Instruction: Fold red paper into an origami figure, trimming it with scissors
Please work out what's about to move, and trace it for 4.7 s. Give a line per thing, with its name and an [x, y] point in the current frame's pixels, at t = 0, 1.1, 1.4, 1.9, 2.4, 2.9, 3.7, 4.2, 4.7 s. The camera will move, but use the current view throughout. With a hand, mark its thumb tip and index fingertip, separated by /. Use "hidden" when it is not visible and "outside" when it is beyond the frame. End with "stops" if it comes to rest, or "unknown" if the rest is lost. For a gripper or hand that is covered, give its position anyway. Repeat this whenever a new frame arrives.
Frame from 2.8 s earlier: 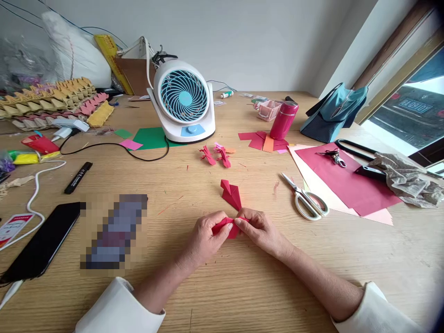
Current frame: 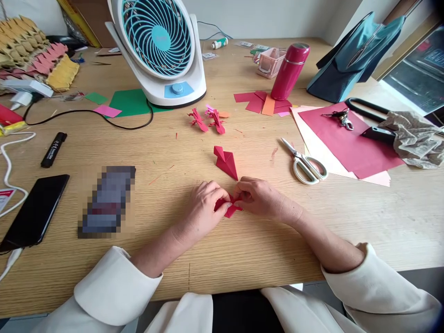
left hand: [226, 202]/[227, 206] [223, 211]/[231, 211] [221, 213]/[231, 209] [220, 216]/[232, 208] [219, 216]/[231, 208] [217, 217]/[241, 207] [226, 209]/[229, 212] [232, 207]/[230, 212] [230, 207]/[229, 212]
right hand: [238, 202]/[238, 202] [251, 207]/[244, 210] [255, 210]/[247, 212] [246, 224]/[234, 210] [248, 220]/[245, 210] [251, 213]/[247, 211] [242, 213]/[236, 212] [240, 212]/[238, 214] [242, 210]/[244, 215]

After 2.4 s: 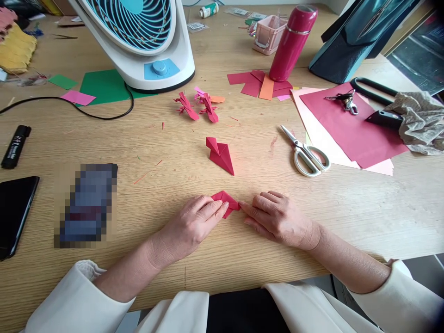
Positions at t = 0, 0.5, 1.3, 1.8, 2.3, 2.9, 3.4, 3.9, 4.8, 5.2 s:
left hand: [215, 216]/[228, 207] [213, 216]/[239, 205] [222, 209]/[225, 211] [229, 206]/[227, 211] [227, 205]/[226, 211] [229, 205]/[228, 210] [230, 204]/[230, 210] [230, 204]/[229, 210] [227, 204]/[229, 208] [222, 204]/[230, 207]
right hand: [247, 219]/[242, 208] [249, 211]/[245, 209] [239, 212]/[233, 211] [237, 211]/[235, 212] [240, 208]/[241, 213] [247, 210]/[244, 211] [249, 211]/[244, 212] [248, 216]/[244, 215] stops

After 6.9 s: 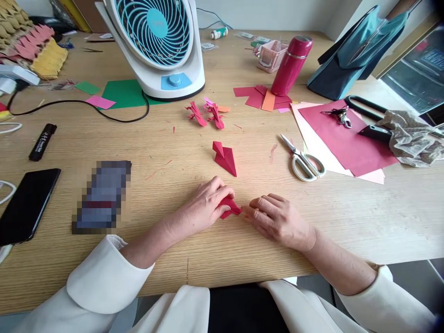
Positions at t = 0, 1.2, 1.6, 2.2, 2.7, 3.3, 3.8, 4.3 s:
red folded origami paper: [228, 206] [217, 202] [217, 204] [219, 202] [222, 202] [223, 202] [225, 202] [227, 199]
left hand: [228, 205]/[232, 203] [224, 185]/[221, 188] [223, 181]/[219, 191] [223, 182]/[223, 188] [220, 185]/[221, 191] [221, 189]/[224, 186] [220, 191]/[223, 187] [217, 190]/[222, 190]
right hand: [251, 215]/[247, 214] [213, 197]/[225, 200] [212, 198]/[224, 200] [219, 190]/[226, 200] [220, 189]/[228, 200] [221, 190]/[227, 200] [223, 193]/[226, 199] [228, 190]/[230, 195]

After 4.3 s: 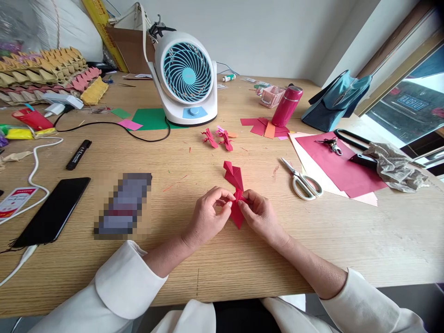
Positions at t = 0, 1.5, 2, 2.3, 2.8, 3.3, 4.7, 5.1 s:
left hand: [229, 202]/[233, 202] [233, 198]/[229, 193] [233, 198]/[228, 192] [230, 196]/[226, 189] [235, 199]/[230, 196] [232, 202]/[231, 197] [229, 212]/[230, 217] [228, 211]/[228, 216]
right hand: [238, 202]/[240, 208] [233, 201]/[235, 208] [232, 208]/[235, 211] [231, 209]/[235, 212] [231, 209]/[236, 211] [238, 206]/[241, 211] [240, 213]/[240, 219] [237, 214]/[238, 219]

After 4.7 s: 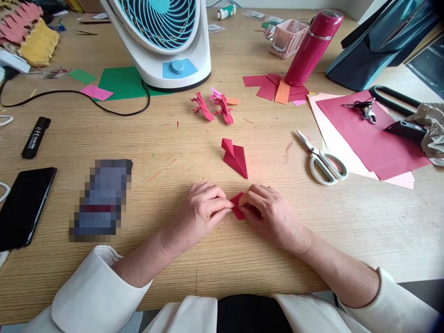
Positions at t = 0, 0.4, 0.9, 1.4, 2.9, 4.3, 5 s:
left hand: [229, 205]/[231, 211] [229, 204]/[228, 210] [225, 203]/[226, 209] [223, 203]/[223, 207] [222, 202]/[223, 206] [224, 202]/[227, 204] [232, 200]/[230, 193]
right hand: [243, 205]/[243, 212] [239, 206]/[241, 211] [240, 207]/[244, 213] [242, 205]/[243, 211] [252, 206]/[245, 210] [242, 204]/[243, 209] [237, 209]/[238, 205]

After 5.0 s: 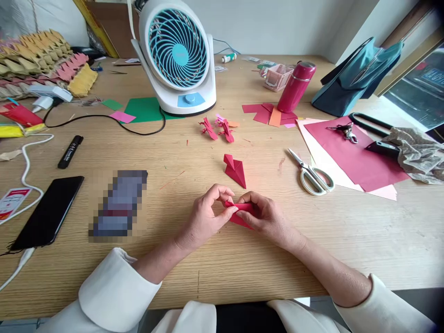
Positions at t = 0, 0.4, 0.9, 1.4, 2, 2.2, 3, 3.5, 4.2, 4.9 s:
left hand: [233, 206]/[231, 199] [239, 205]/[234, 205] [243, 200]/[235, 206] [249, 198]/[240, 204] [243, 194]/[238, 203] [246, 200]/[239, 203] [236, 189]/[229, 210] [245, 199]/[243, 201] [243, 198]/[237, 206] [242, 195]/[238, 202]
right hand: [237, 213]/[238, 210] [235, 214]/[240, 218] [237, 210]/[236, 223] [244, 206]/[235, 219] [242, 205]/[235, 220] [241, 208]/[235, 219] [241, 212]/[229, 220] [259, 195]/[233, 207] [243, 210]/[251, 208] [244, 206]/[248, 208]

